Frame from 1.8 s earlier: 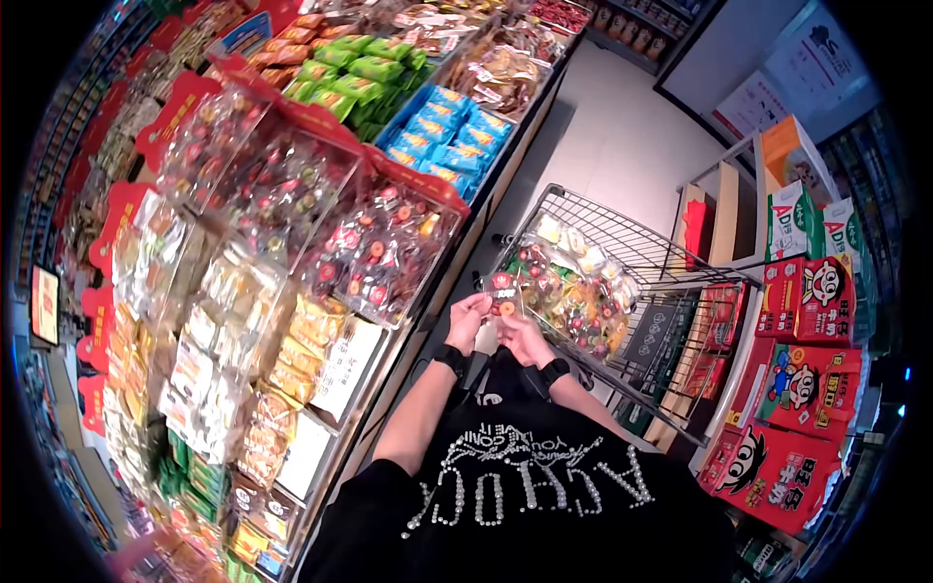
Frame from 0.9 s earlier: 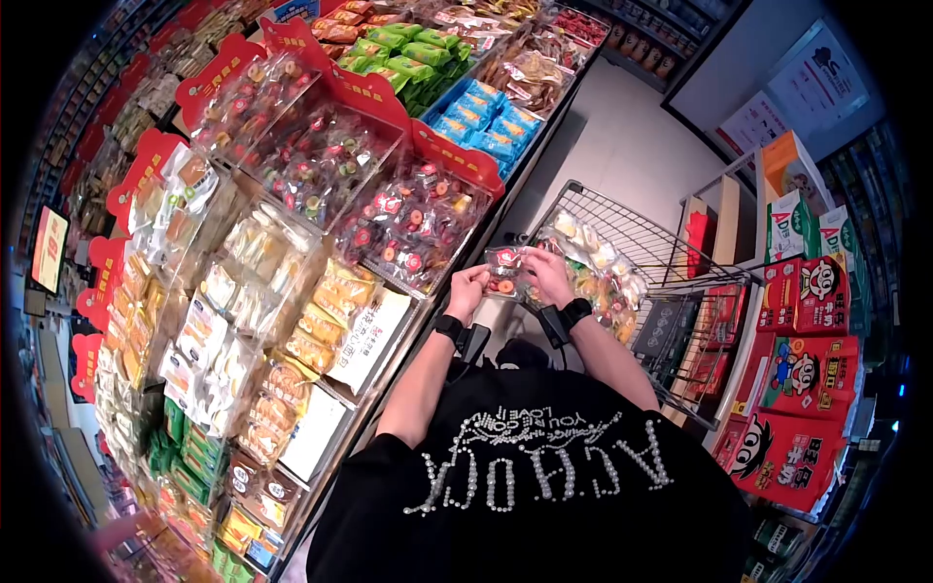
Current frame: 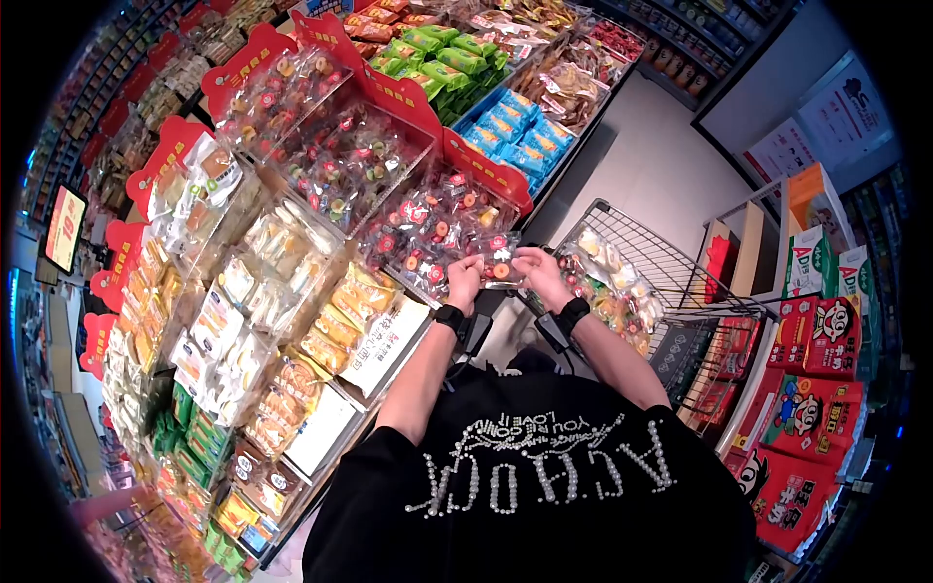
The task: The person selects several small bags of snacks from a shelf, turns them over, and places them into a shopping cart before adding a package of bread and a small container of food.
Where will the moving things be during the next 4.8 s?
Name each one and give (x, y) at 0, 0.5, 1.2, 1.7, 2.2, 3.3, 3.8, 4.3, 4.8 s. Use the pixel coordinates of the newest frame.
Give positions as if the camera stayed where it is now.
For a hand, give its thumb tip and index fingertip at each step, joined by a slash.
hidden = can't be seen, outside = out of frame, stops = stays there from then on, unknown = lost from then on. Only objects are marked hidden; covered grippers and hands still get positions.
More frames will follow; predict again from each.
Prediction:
clear snack packet with red and orange label: (500, 259) (478, 214) (480, 206) stops
clear snack packet with red and orange label: hidden hidden hidden (652, 315) (638, 305) (564, 274) (522, 274) (518, 278) (505, 270)
left hand: (481, 257)/(486, 253) (471, 213)/(469, 202) (548, 282)/(552, 281) (580, 292)/(581, 293) (586, 297)/(584, 300) (543, 269)/(546, 272) (508, 262)/(513, 254) (501, 263)/(506, 250) (484, 257)/(490, 247)
right hand: (517, 256)/(517, 250) (493, 210)/(494, 211) (600, 306)/(595, 303) (631, 329)/(630, 324) (634, 304)/(633, 313) (564, 293)/(557, 289) (546, 283)/(534, 286) (539, 284)/(528, 286) (526, 273)/(518, 275)

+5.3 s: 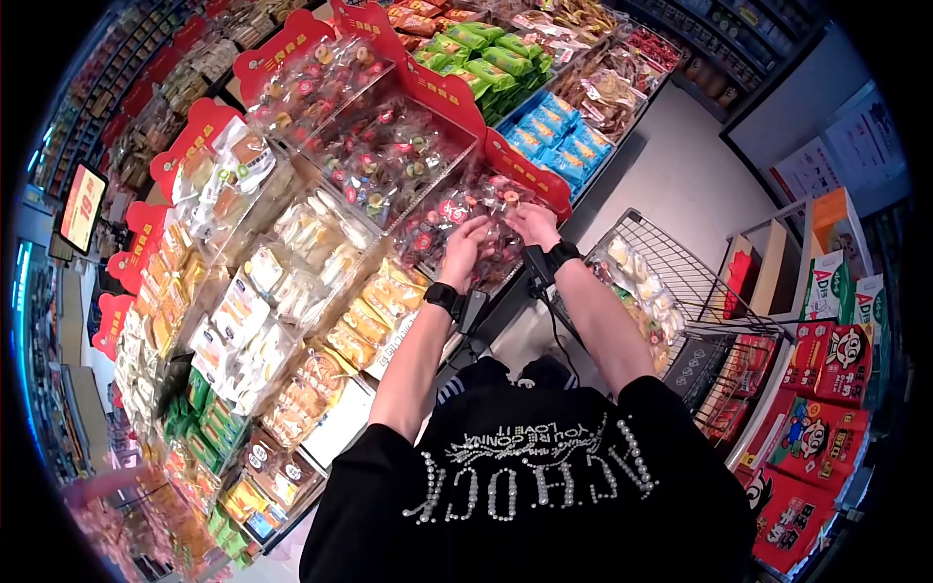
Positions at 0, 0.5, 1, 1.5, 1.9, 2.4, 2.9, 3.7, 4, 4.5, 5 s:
clear snack packet with red and green label: hidden hidden (648, 344) (648, 344) (646, 339) (631, 303) (557, 269) (528, 249) (523, 252) (480, 234) (373, 196)
left hand: (484, 224)/(486, 214) (548, 273)/(554, 270) (610, 309)/(613, 309) (612, 308)/(612, 308) (611, 305)/(611, 303) (615, 299)/(614, 301) (542, 275)/(545, 275) (509, 261)/(514, 257) (505, 263)/(509, 258) (469, 240)/(469, 233) (368, 213)/(365, 207)
right hand: (520, 204)/(515, 199) (582, 255)/(575, 248) (656, 340)/(652, 332) (640, 355)/(646, 352) (640, 340)/(649, 339) (642, 289)/(636, 289) (571, 242)/(559, 239) (542, 223)/(530, 221) (538, 226)/(525, 223) (482, 207)/(474, 206) (378, 189)/(379, 170)

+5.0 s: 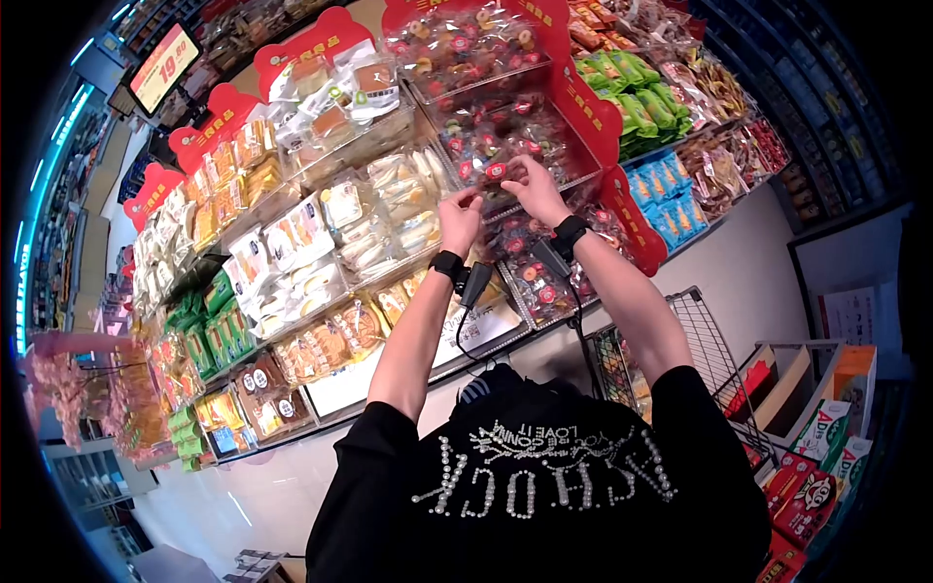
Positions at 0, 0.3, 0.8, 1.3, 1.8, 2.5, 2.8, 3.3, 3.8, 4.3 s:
clear snack packet with red and green label: (494, 184) (494, 189) (505, 200) hidden hidden hidden hidden hidden hidden hidden
clear snack packet with red and green label: hidden hidden hidden hidden (630, 346) (630, 346) (628, 345) (649, 339) (651, 365) (650, 372)
left hand: (481, 198)/(478, 190) (480, 205)/(478, 193) (497, 219)/(491, 207) (575, 298)/(576, 293) (583, 384)/(585, 380) (621, 380)/(626, 375) (627, 371)/(627, 364) (635, 366)/(634, 361) (631, 372)/(629, 369) (633, 385)/(631, 380)
right hand: (505, 181)/(512, 162) (507, 186)/(513, 170) (555, 211)/(558, 204) (643, 324)/(640, 319) (621, 358)/(612, 353) (631, 350)/(633, 344) (622, 343)/(627, 337) (655, 335)/(656, 333) (665, 353)/(657, 347) (655, 352)/(655, 350)

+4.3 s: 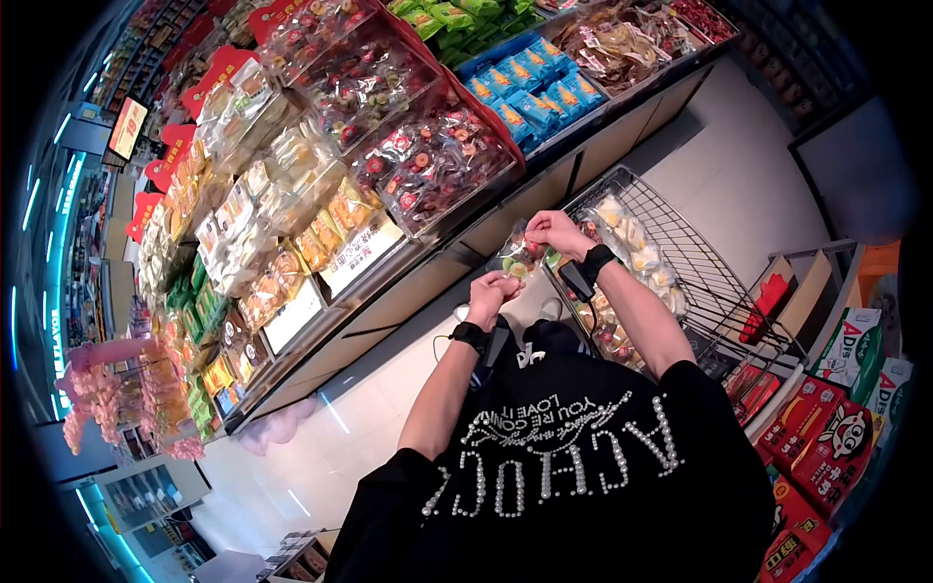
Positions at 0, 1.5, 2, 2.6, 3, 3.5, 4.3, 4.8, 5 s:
clear snack packet with red and green label: (520, 255) (393, 164) (353, 99) (357, 100) (361, 98) hidden hidden hidden hidden
clear snack packet with red and green label: hidden hidden hidden hidden hidden (585, 230) (597, 255) (604, 236) (575, 236)
left hand: (514, 276)/(512, 271) (382, 164)/(384, 159) (357, 117)/(347, 104) (364, 136)/(365, 124) (429, 169)/(437, 161) (538, 254)/(544, 256) (543, 287)/(549, 287) (543, 265)/(548, 265) (548, 256)/(549, 255)
right hand: (528, 233)/(529, 230) (402, 151)/(409, 142) (376, 92)/(380, 83) (372, 103)/(380, 89) (479, 185)/(476, 179) (591, 291)/(586, 285) (589, 265)/(589, 262) (606, 233)/(602, 236) (587, 232)/(579, 235)

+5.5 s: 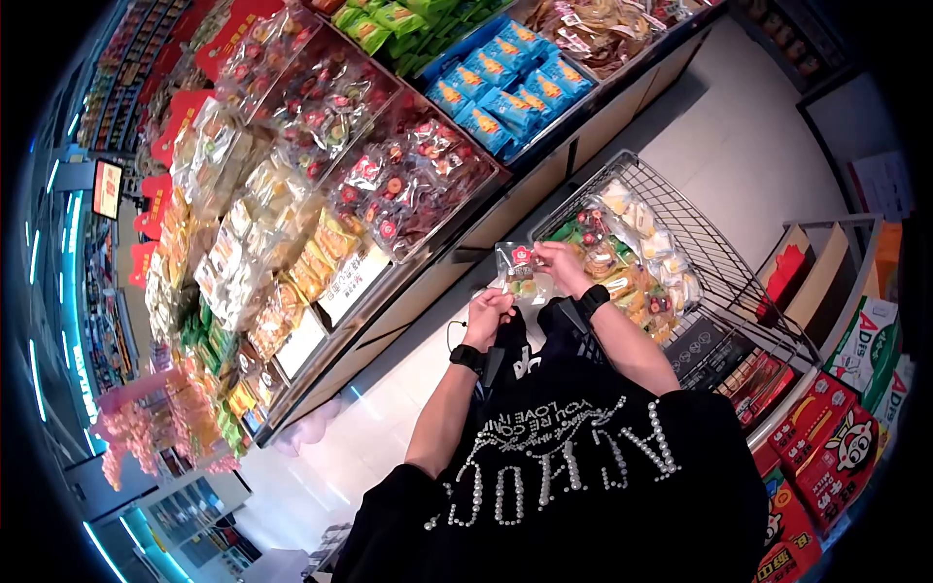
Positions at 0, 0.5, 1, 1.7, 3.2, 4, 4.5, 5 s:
clear snack packet with red and green label: (522, 271) (505, 276) (496, 281) (369, 180) (339, 113) hidden hidden hidden
clear snack packet with red and green label: hidden hidden hidden hidden hidden (605, 292) (601, 261) (530, 266)
left hand: (510, 293)/(510, 292) (499, 296)/(499, 296) (491, 299)/(490, 297) (365, 196)/(369, 190) (452, 181)/(456, 175) (570, 277)/(572, 268) (562, 264)/(562, 257) (514, 266)/(522, 261)
right hand: (537, 239)/(533, 246) (519, 240)/(517, 250) (504, 244)/(506, 258) (376, 175)/(378, 147) (595, 289)/(589, 284) (606, 291)/(608, 286) (614, 254)/(614, 253) (556, 264)/(552, 257)

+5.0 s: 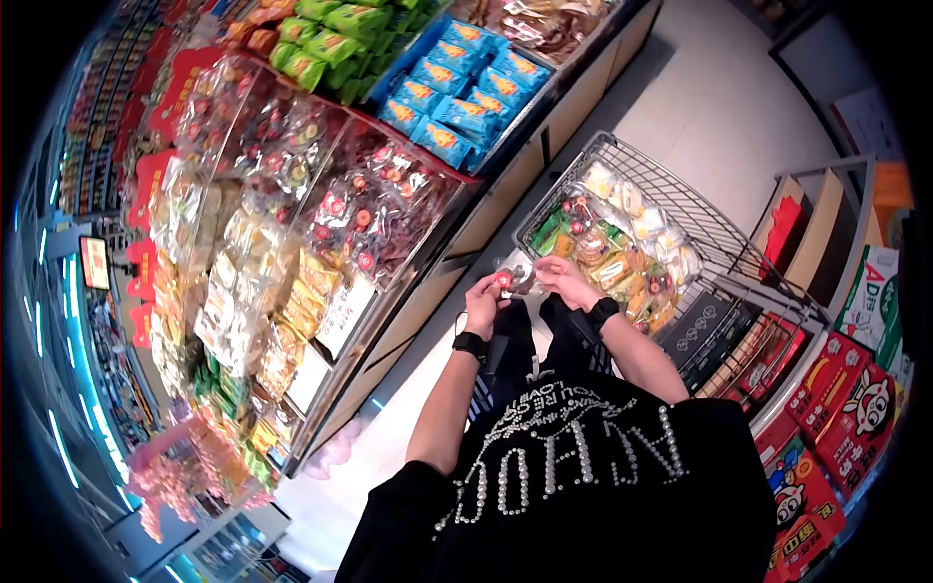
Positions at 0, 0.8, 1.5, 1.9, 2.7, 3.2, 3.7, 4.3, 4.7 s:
clear snack packet with red and green label: (513, 275) (481, 292) (476, 286) (458, 282) (312, 165) (316, 127) stops
left hand: (497, 278)/(504, 271) (455, 287)/(467, 277) (430, 277)/(464, 269) (407, 277)/(441, 267) (291, 206)/(280, 188) (313, 168)/(301, 146) (326, 159)/(309, 140) (357, 196)/(362, 184) (417, 210)/(422, 203)
right hand: (539, 270)/(534, 262) (509, 300)/(504, 288) (508, 300)/(498, 293) (489, 297)/(480, 289) (321, 174)/(322, 162) (315, 128)/(318, 119) (326, 132)/(316, 127) (415, 197)/(406, 201) (571, 276)/(562, 272)

